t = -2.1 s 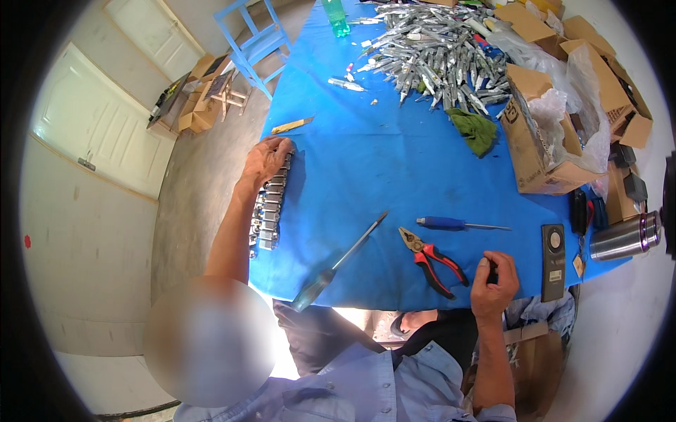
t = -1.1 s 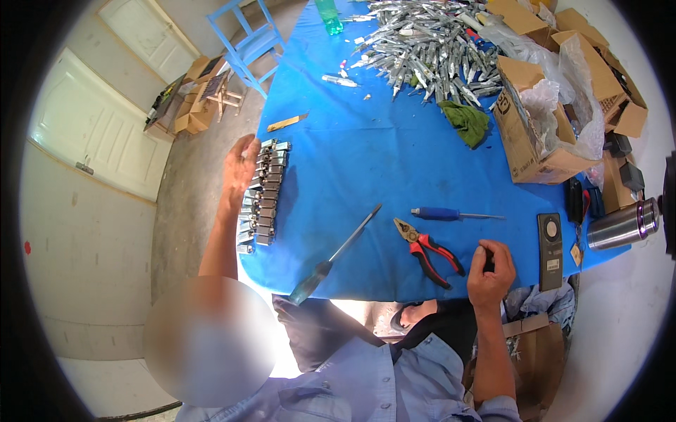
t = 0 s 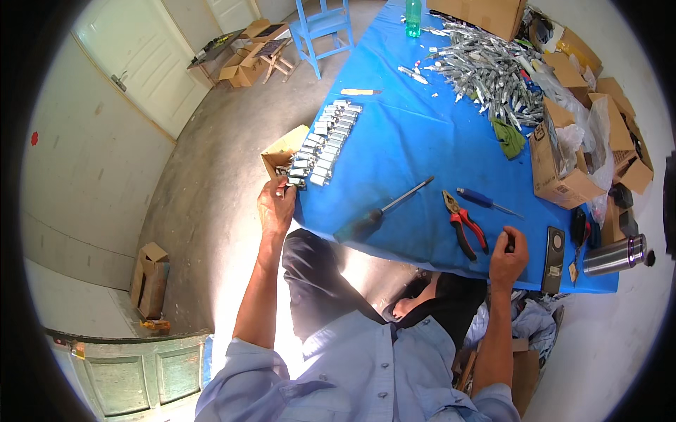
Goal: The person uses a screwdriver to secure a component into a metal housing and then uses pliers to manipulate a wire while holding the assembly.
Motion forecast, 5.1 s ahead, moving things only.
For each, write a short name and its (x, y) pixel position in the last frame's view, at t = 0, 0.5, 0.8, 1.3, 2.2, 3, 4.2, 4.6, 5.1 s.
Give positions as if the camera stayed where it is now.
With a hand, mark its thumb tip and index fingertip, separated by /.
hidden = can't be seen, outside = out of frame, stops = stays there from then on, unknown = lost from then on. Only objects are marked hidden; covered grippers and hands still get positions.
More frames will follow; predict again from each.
large screwdriver with dark green handle: (379, 213) (379, 213) (379, 213) (379, 213) (379, 213) (379, 213) (372, 208) (370, 208) (379, 199)
left hand: (291, 188)/(285, 178) (297, 179)/(292, 167) (292, 173)/(289, 162) (293, 157)/(296, 149) (296, 141)/(296, 134) (342, 179)/(332, 164) (365, 222)/(358, 208) (368, 222)/(361, 207) (372, 215)/(367, 203)
right hand: (505, 233)/(506, 228) (505, 237)/(506, 232) (505, 237)/(505, 233) (506, 239)/(506, 234) (504, 238)/(505, 234) (500, 237)/(501, 232) (473, 239)/(479, 234) stops

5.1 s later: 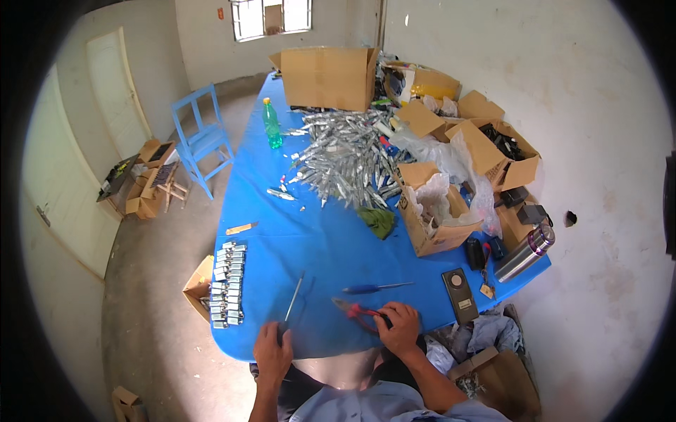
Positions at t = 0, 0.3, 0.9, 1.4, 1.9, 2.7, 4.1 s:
large screwdriver with dark green handle: (285, 322) (296, 325) (257, 325) (223, 301) (261, 307) (291, 295) (281, 274)
red and black pliers: (355, 311) (357, 314) (334, 311) (318, 305) (305, 274) stops
left hand: (287, 333)/(279, 325) (298, 337)/(291, 329) (257, 338)/(261, 336) (215, 316)/(222, 339) (263, 321)/(263, 327) (295, 312)/(285, 312) (353, 308)/(359, 294)
right hand: (377, 318)/(381, 313) (380, 324)/(385, 321) (329, 329)/(337, 334) (323, 325)/(330, 322) (380, 336)/(384, 334) (426, 347)/(416, 353) (431, 329)/(415, 355)

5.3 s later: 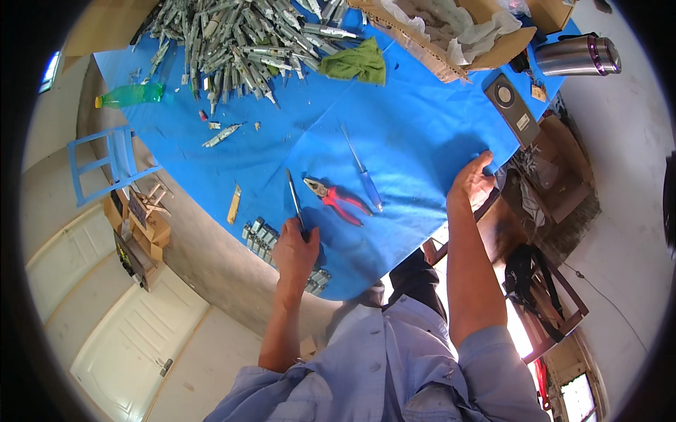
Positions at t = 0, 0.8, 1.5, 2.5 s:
large screwdriver with dark green handle: (301, 219) (321, 211) stops
green rag: (356, 63) (356, 63) (370, 63) (245, 168)
left hand: (312, 228)/(298, 224) (312, 204)/(308, 206) (370, 77)/(365, 60) (223, 136)/(216, 135)

